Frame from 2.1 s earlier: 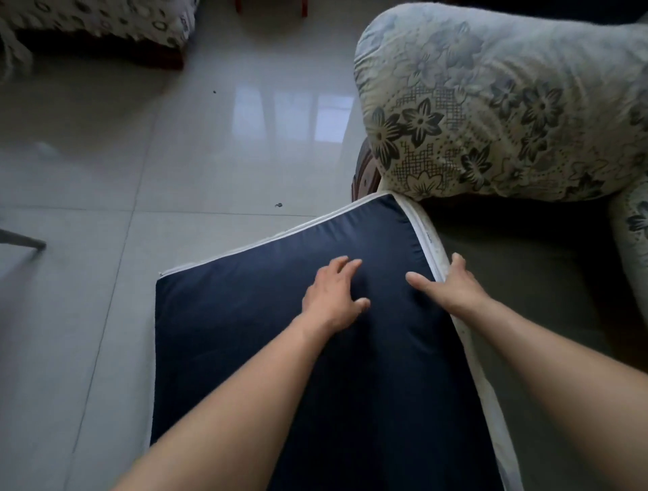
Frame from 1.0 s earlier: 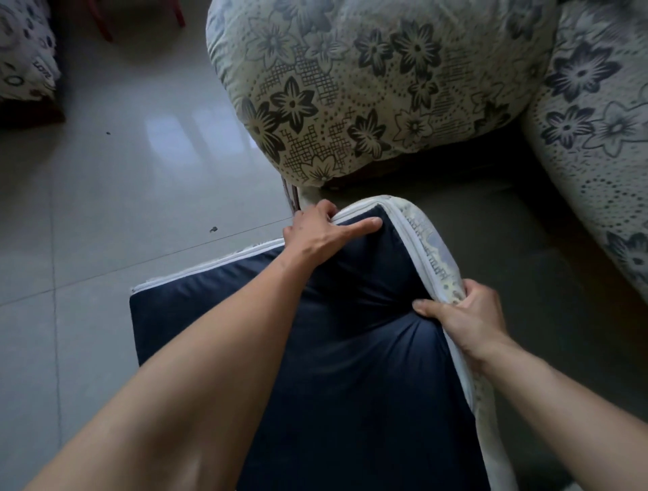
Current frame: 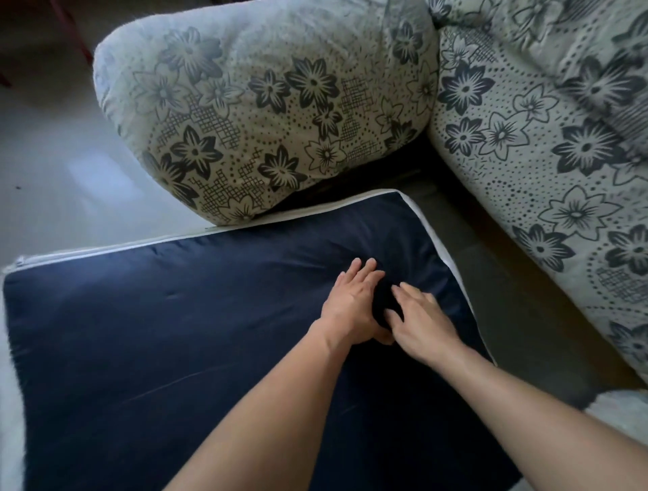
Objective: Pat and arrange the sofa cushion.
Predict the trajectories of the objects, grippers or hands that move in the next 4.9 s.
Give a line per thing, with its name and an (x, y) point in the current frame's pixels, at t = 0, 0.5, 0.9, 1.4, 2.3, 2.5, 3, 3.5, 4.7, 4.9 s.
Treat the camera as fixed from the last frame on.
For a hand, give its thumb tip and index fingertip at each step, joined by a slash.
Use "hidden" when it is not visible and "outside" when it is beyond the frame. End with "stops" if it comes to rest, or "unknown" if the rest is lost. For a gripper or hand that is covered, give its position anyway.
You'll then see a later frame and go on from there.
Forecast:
floral sofa seat cushion with navy underside: (268, 375) (267, 396) (280, 378) (273, 379) (270, 376) (275, 371) (260, 374) (257, 379) (321, 399) (299, 401)
left hand: (392, 333)/(380, 263) (311, 333)/(296, 285) (247, 362)/(234, 315) (183, 370)/(160, 338) (259, 350)/(252, 304) (241, 356)/(243, 309) (138, 373)/(100, 354) (88, 402)/(75, 421) outside (109, 359)/(65, 339)
right hand: (384, 309)/(393, 285) (342, 313)/(342, 266) (234, 346)/(286, 282) (233, 353)/(287, 281) (249, 343)/(253, 293) (229, 356)/(244, 299) (207, 375)/(254, 296) (207, 379)/(250, 302) (272, 360)/(282, 321) (187, 341)/(179, 290)

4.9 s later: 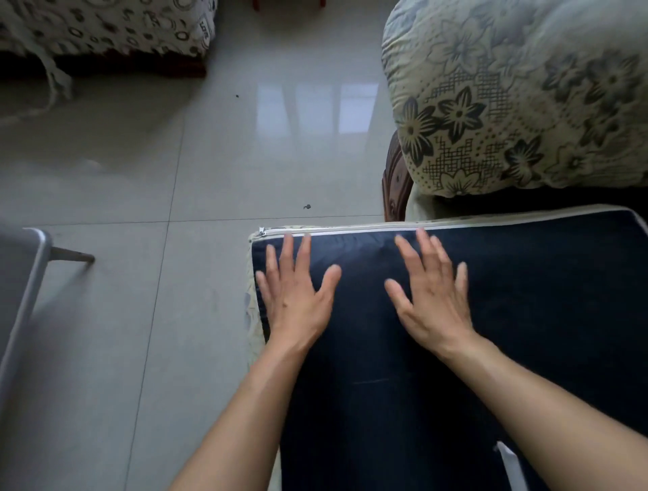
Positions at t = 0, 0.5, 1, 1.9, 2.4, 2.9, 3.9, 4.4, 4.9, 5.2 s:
floral sofa seat cushion with navy underside: (491, 385) (460, 360) (482, 358) (477, 373) (519, 387) (525, 397) (534, 424) (510, 419) (474, 405) (460, 393)
left hand: (329, 261)/(302, 229) (341, 223)/(319, 192) (452, 278)/(428, 239) (542, 292)/(532, 257) (630, 336)/(616, 287) outside (536, 490)/(516, 424) (408, 422)/(377, 373) (346, 352)/(317, 316) (319, 281)/(294, 252)
right hand: (389, 277)/(399, 232) (377, 223)/(394, 184) (455, 266)/(467, 232) (570, 295)/(580, 268) outside outside outside/(623, 454) (445, 423)/(464, 371) (374, 349)/(382, 307) (336, 295)/(340, 253)

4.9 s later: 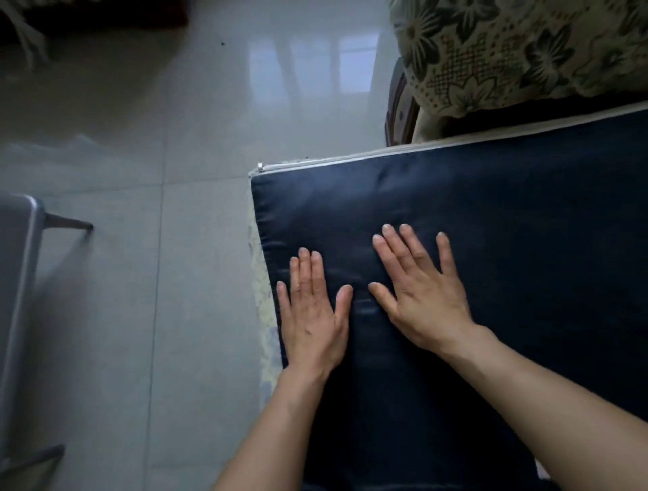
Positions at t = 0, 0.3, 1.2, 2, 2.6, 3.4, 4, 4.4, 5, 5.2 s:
floral sofa seat cushion with navy underside: (486, 334) (470, 321) (514, 329) (519, 310) (535, 313) (524, 294) (542, 303) (514, 301) (511, 329) (510, 338)
left hand: (345, 289)/(313, 256) (312, 216)/(285, 189) (378, 378)/(356, 332) (563, 361)/(544, 301) (637, 269)/(630, 219) (634, 201)/(626, 160) outside (646, 332)/outside (596, 474)/(617, 447) outside/(605, 482)
right hand: (376, 284)/(383, 243) (331, 228)/(334, 182) (422, 404)/(424, 346) (582, 373)/(594, 322) outside (647, 206)/outside outside (645, 345)/outside (613, 456)/(612, 414) outside/(638, 477)

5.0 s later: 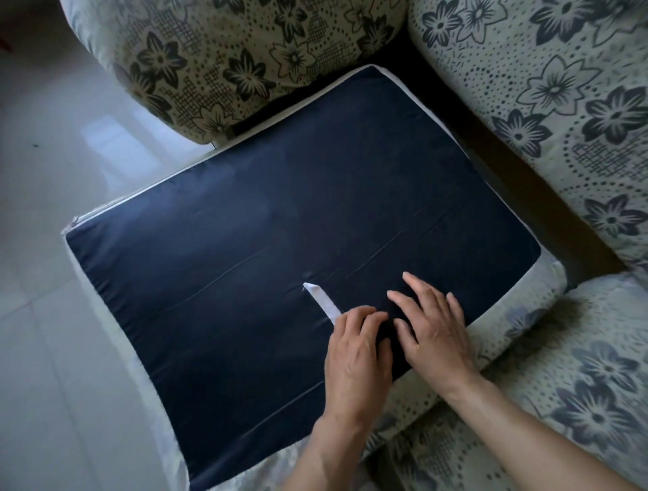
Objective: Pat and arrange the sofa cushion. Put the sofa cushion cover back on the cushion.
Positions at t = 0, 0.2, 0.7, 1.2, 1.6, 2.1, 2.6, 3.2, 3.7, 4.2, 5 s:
floral sofa seat cushion with navy underside: (304, 273) (305, 280) (312, 283) (325, 286) (342, 318) outside outside (231, 138) outside hidden (310, 77)
left hand: (384, 340)/(388, 315) (394, 359)/(389, 342) (377, 423)/(395, 455) (357, 416)/(366, 426) (327, 424)/(343, 432) outside outside outside/(3, 57) outside unknown
right hand: (400, 322)/(393, 295) (418, 346)/(419, 326) (420, 369)/(433, 381) (420, 370)/(425, 376) (447, 363)/(455, 380) outside unknown

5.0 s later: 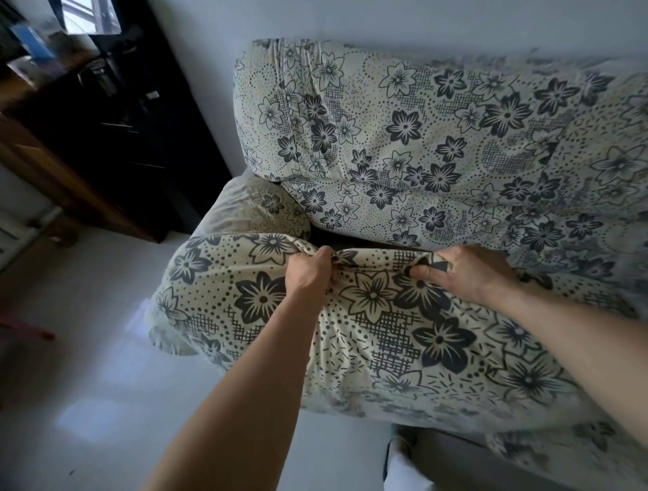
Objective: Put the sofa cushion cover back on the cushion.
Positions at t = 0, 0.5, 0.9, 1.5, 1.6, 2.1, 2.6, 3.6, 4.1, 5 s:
floral sofa seat cushion with navy underside: (395, 344) (392, 277) (375, 269) (371, 258) (372, 260) (348, 248) (354, 240) (335, 256) (336, 260) (346, 259)
left hand: (330, 249)/(332, 268) (343, 205)/(348, 215) (338, 198)/(347, 206) (286, 187)/(288, 190) (300, 191)/(299, 200) (250, 196)/(243, 199) (297, 177)/(291, 185) (267, 248)/(270, 253) (260, 265)/(259, 248) (258, 264)/(260, 275)
right hand: (407, 269)/(425, 263) (398, 203)/(419, 210) (392, 202)/(412, 206) (397, 201)/(419, 216) (389, 196)/(411, 214) (267, 206)/(294, 210) (323, 181)/(341, 196) (266, 233)/(276, 235) (263, 243)/(276, 242) (273, 226)/(285, 226)

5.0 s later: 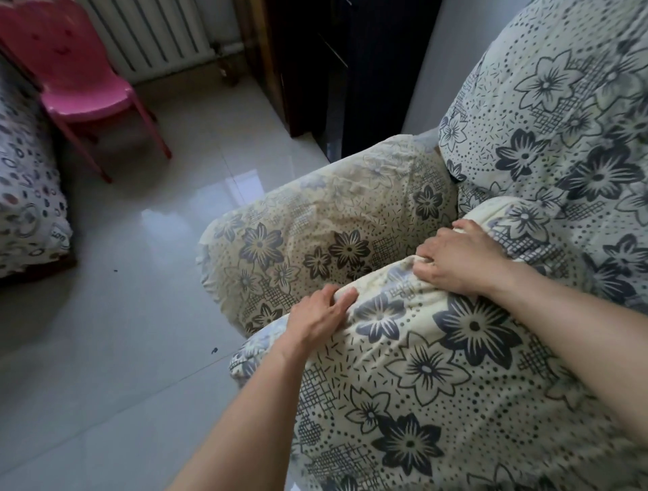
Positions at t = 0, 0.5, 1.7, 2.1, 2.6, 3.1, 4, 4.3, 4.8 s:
floral sofa seat cushion with navy underside: (476, 405) (457, 365) (450, 365) (444, 370) (480, 424) (495, 467) (508, 487) outside outside
left hand: (354, 287)/(346, 292) (394, 311)/(372, 273) (343, 290)/(333, 268) (351, 299)/(340, 282) (448, 348)/(426, 312) outside outside outside outside
right hand: (413, 261)/(427, 271) (407, 248)/(430, 223) (425, 261)/(442, 279) (416, 256)/(421, 258) (471, 336)/(473, 296) outside outside outside outside

